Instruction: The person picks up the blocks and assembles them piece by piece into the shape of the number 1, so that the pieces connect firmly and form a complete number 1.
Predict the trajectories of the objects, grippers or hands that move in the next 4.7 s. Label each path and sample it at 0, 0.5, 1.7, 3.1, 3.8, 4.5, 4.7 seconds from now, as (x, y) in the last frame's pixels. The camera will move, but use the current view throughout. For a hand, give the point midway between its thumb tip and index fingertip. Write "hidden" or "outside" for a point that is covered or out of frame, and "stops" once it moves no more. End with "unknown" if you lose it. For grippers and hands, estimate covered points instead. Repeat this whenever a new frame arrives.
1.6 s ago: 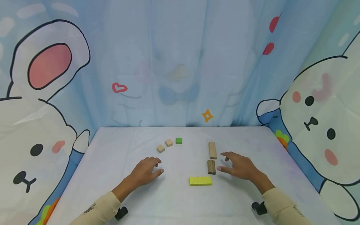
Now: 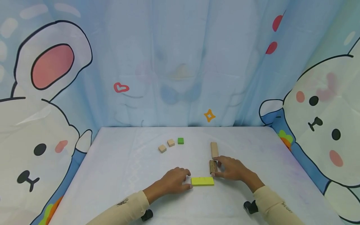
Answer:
yellow rectangular block: (202, 181) (202, 181) (203, 181) (199, 180) (197, 180) (193, 181) (191, 180)
left hand: (201, 179) (204, 181) (203, 181) (200, 178) (197, 178) (193, 178) (192, 178)

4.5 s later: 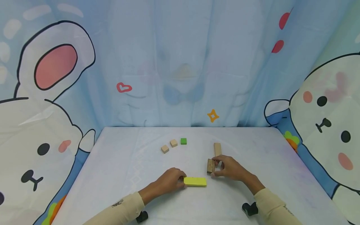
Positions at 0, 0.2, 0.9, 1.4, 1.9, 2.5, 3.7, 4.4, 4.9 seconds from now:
dark brown wooden block: (211, 166) (210, 166) (208, 165) (207, 164) (204, 164) (200, 165) (193, 166) (191, 167) (191, 167)
right hand: (220, 166) (220, 165) (218, 164) (216, 163) (213, 164) (209, 164) (203, 165) stops

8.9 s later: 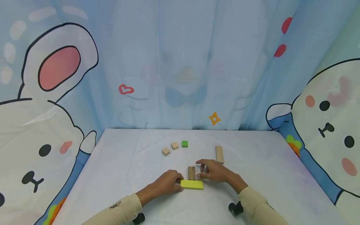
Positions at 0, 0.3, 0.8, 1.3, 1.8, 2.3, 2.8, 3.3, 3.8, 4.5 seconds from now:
right hand: (205, 168) (208, 167) (213, 162) (220, 157) (227, 155) stops

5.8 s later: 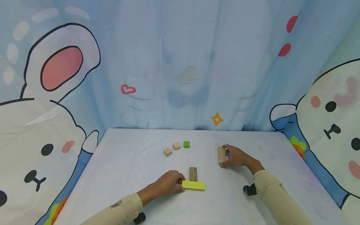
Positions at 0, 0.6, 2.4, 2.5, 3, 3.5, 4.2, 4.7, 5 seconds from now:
long light wooden block: (222, 155) (220, 155) (213, 155) (213, 155) (210, 155) (209, 155) (204, 156) stops
right hand: (230, 155) (228, 156) (221, 155) (221, 155) (219, 155) (217, 156) (213, 156) stops

